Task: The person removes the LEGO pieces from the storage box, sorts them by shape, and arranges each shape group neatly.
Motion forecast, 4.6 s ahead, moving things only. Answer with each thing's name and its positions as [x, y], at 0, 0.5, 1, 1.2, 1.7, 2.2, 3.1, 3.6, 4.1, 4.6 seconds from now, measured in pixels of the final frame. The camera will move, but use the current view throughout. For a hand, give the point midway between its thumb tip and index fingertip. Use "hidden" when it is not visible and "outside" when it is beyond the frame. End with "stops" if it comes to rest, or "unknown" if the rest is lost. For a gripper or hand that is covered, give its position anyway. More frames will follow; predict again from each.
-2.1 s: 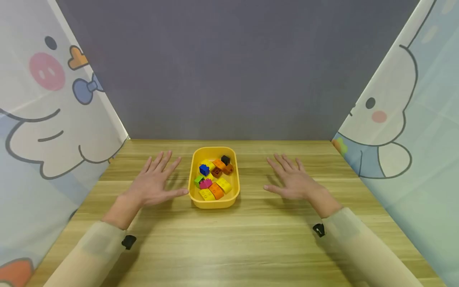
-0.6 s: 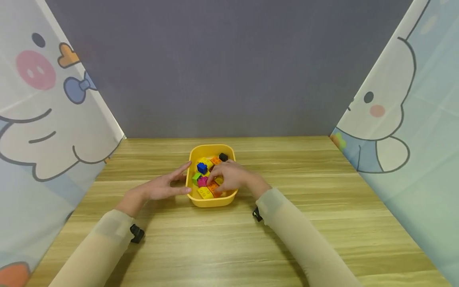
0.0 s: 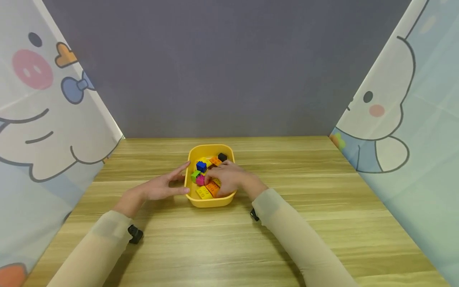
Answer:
orange LEGO brick: [213, 189] [211, 188] [208, 183] [209, 175] [234, 160] [248, 159] [246, 165] stops
right hand: [209, 193] [206, 193] [203, 186] [205, 179] [231, 162] [246, 160] [244, 166] [244, 166] [245, 165] [246, 160]

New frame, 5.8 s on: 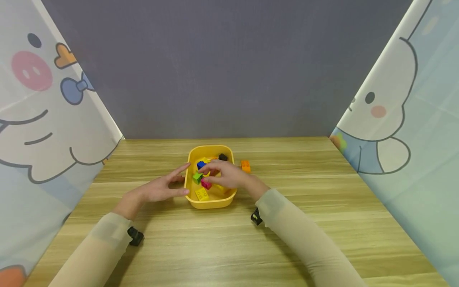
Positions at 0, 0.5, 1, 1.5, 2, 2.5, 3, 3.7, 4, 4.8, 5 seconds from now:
yellow LEGO brick: [202, 195] [202, 195] [202, 194] [203, 193] [203, 191] [205, 184] [204, 180] [228, 158] [251, 151] [260, 164] [260, 165]
right hand: [198, 180] [199, 193] [200, 197] [199, 196] [199, 194] [200, 186] [199, 182] [226, 159] [250, 152] [260, 164] [259, 164]

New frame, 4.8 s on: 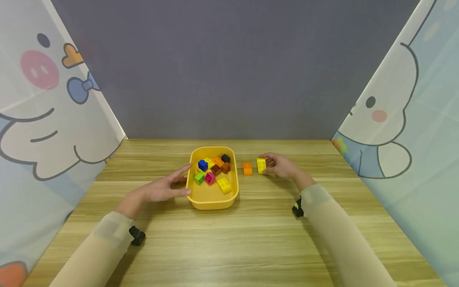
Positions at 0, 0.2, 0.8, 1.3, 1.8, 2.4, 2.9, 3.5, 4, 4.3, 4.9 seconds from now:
right hand: [261, 165] [261, 166] [259, 168] [259, 167] [261, 160] [228, 162] [216, 179] [217, 187] [216, 189] [217, 189] [215, 183]

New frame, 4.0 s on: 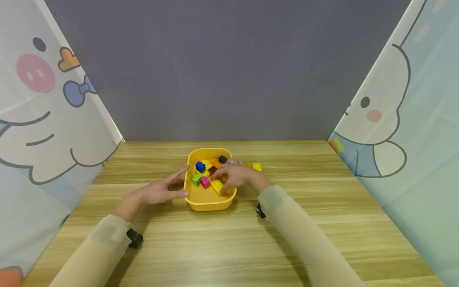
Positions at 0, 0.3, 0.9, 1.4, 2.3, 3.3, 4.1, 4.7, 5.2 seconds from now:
yellow LEGO brick: [218, 187] [218, 187] [215, 182] [214, 175] [255, 156] [270, 166] stops
right hand: [214, 190] [214, 190] [212, 184] [212, 176] [255, 157] [271, 166] [271, 167] [271, 168] [273, 162]

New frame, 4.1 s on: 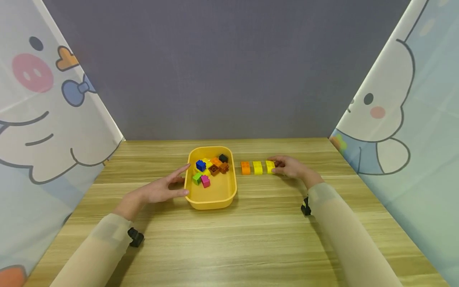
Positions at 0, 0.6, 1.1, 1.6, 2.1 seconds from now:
right hand: [271, 165] [271, 166] [273, 160] [260, 156] [222, 156]

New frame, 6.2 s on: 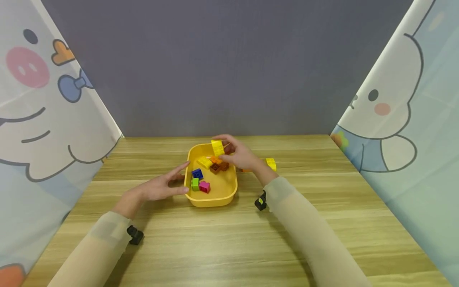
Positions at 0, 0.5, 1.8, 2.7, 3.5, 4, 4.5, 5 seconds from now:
yellow LEGO brick: [218, 147] [254, 149] [285, 162] stops
right hand: [214, 148] [253, 150] [286, 162] [284, 164] [263, 151] [217, 153] [205, 157] [205, 164]

